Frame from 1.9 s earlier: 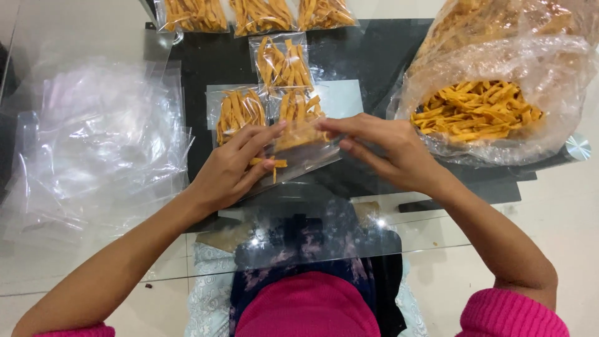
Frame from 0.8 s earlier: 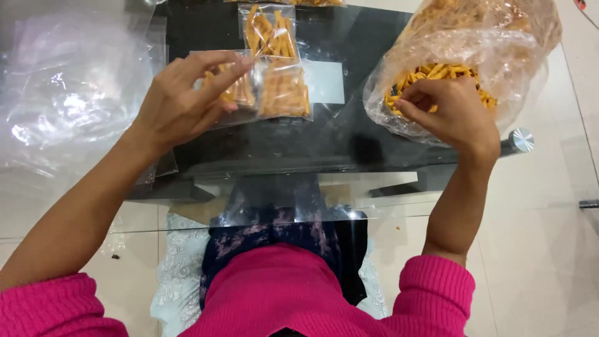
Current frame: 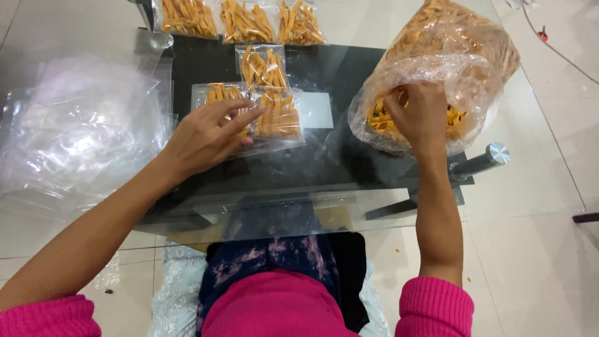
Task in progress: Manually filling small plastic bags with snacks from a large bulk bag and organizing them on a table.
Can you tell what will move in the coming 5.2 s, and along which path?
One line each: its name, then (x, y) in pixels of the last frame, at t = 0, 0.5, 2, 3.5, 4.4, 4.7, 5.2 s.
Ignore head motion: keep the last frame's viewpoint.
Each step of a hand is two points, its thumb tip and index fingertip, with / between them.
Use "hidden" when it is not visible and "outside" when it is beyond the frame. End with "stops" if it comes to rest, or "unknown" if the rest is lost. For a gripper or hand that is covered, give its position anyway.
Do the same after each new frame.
small clear plastic snack bag: (260, 129) (262, 131) (265, 134) (269, 136) (270, 132) (272, 134) (271, 129)
orange snack stick: hidden hidden hidden hidden hidden (326, 121) (274, 136)
right hand: (388, 95)/(391, 97) (394, 106)/(389, 107) (372, 112)/(379, 110) (408, 108)/(403, 118) (419, 89)/(417, 94) (341, 119)/(344, 112) (324, 131)/(314, 108)

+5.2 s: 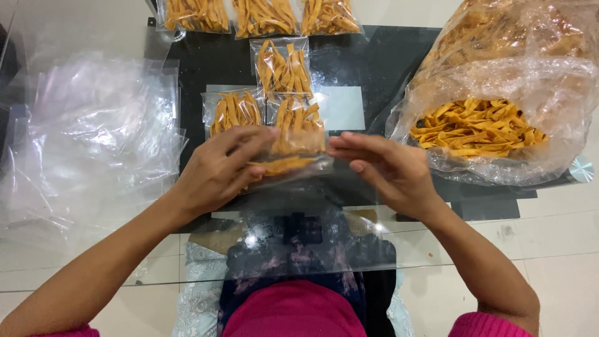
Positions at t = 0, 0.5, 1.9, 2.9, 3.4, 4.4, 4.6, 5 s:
small clear plastic snack bag: (286, 159) (275, 140) (287, 161) (297, 89) (275, 137) (282, 157) (284, 153) (285, 158)
left hand: (264, 170)/(276, 139) (247, 154)/(256, 117) (266, 167)/(281, 134) (264, 173)/(227, 110) (230, 139)/(178, 85) (261, 158)/(257, 125) (262, 166)/(244, 114) (265, 168)/(227, 97)
right hand: (354, 164)/(341, 136) (457, 116)/(450, 110) (333, 174)/(321, 157) (364, 78)/(361, 81) (364, 153)/(355, 135) (349, 152)/(336, 154) (344, 153)/(329, 152) (347, 165)/(329, 133)

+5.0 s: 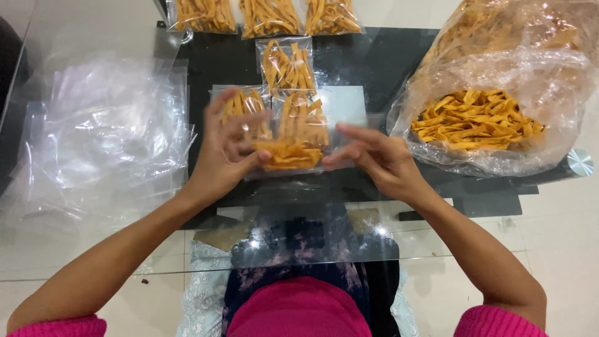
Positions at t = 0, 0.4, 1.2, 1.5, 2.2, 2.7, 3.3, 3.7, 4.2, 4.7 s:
small clear plastic snack bag: (292, 148) (294, 156) (289, 150) (285, 146) (287, 150) (295, 150) (244, 96) (274, 133) (284, 140) (293, 152)
left hand: (273, 159)/(238, 91) (287, 178)/(278, 121) (276, 159)/(278, 119) (271, 152)/(275, 121) (263, 154)/(275, 121) (272, 159)/(282, 123) (211, 118)/(216, 81) (254, 143)/(256, 108) (260, 146)/(262, 111) (271, 158)/(272, 119)
right hand: (351, 154)/(334, 123) (349, 151)/(335, 115) (388, 134)/(378, 126) (434, 109)/(445, 110) (447, 94)/(458, 100) (383, 141)/(383, 136) (429, 113)/(422, 116) (420, 130)/(426, 115) (443, 100)/(454, 100) (396, 140)/(406, 133)

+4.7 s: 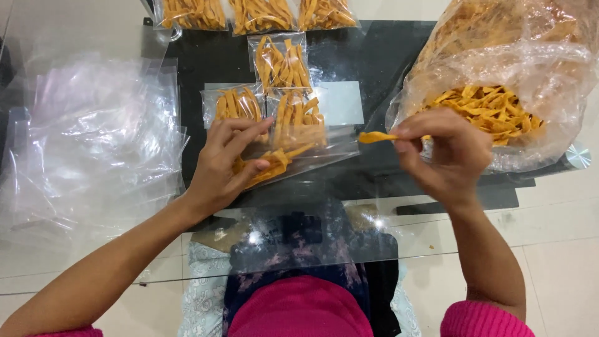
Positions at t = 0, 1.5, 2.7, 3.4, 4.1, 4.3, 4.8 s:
small clear plastic snack bag: (290, 154) (300, 167) (301, 158) (281, 144) (288, 139) (292, 145) (298, 152)
orange snack stick: hidden hidden hidden hidden hidden (454, 122) (346, 139)
left hand: (267, 161)/(267, 121) (276, 171)/(280, 143) (278, 174)/(288, 134) (277, 166)/(261, 117) (276, 167)/(262, 117) (279, 173)/(266, 121) (280, 176)/(274, 127)
right hand: (396, 140)/(407, 133) (331, 183)/(319, 177) (328, 184)/(321, 175) (378, 152)/(358, 132) (434, 106)/(440, 101) (466, 115)/(489, 102) (364, 138)/(373, 134)

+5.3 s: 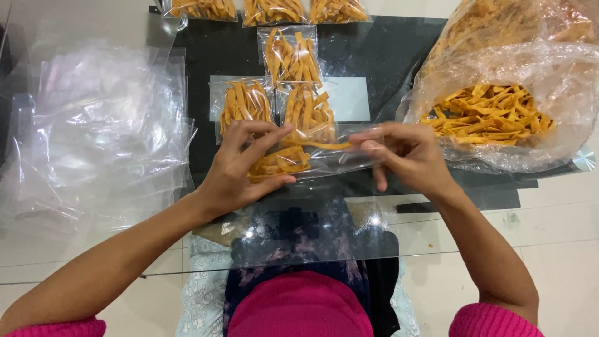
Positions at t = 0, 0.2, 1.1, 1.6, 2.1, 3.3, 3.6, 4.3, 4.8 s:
small clear plastic snack bag: (309, 154) (310, 161) (299, 135) (304, 141) (309, 153) (310, 158) (317, 151) (302, 138) (302, 138)
left hand: (292, 177)/(290, 127) (294, 182)/(296, 134) (284, 162)/(269, 112) (288, 169)/(276, 120) (289, 176)/(285, 126) (296, 179)/(284, 118) (300, 182)/(279, 112) (286, 163)/(272, 113) (285, 166)/(271, 113)
right hand: (369, 146)/(355, 138) (382, 152)/(316, 156) (421, 122)/(444, 121) (455, 118)/(448, 122) (377, 147)/(370, 145) (360, 195)/(323, 180) (382, 176)/(342, 157) (452, 103)/(462, 116) (467, 93)/(466, 92)

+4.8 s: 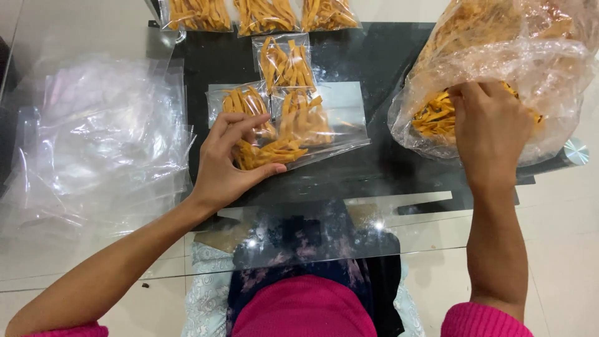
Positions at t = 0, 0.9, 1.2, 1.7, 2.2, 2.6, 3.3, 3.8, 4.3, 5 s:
small clear plastic snack bag: (298, 140) (300, 149) (303, 157) (308, 150) (310, 144) (277, 107) (293, 118) (306, 143) (311, 158) (311, 156)
orange snack stick: hidden (342, 137) (314, 145) hidden hidden hidden hidden hidden hidden hidden
orange snack stick: hidden hidden hidden hidden hidden hidden hidden (367, 136) (319, 155) (293, 149)
left hand: (283, 168)/(267, 117) (285, 173)/(272, 122) (287, 180)/(275, 124) (285, 180)/(257, 105) (283, 178)/(265, 107) (262, 149)/(235, 97) (270, 161)/(245, 105) (280, 175)/(263, 117) (280, 180)/(274, 124) (284, 182)/(285, 134)
right hand: (456, 93)/(455, 91) (363, 139)/(366, 124) (364, 147)/(339, 146) (405, 147)/(334, 137) (382, 143)/(343, 127) (459, 103)/(437, 112) (432, 101)/(437, 104) (393, 137)/(412, 122) (354, 165)/(352, 159) (360, 155)/(332, 140)

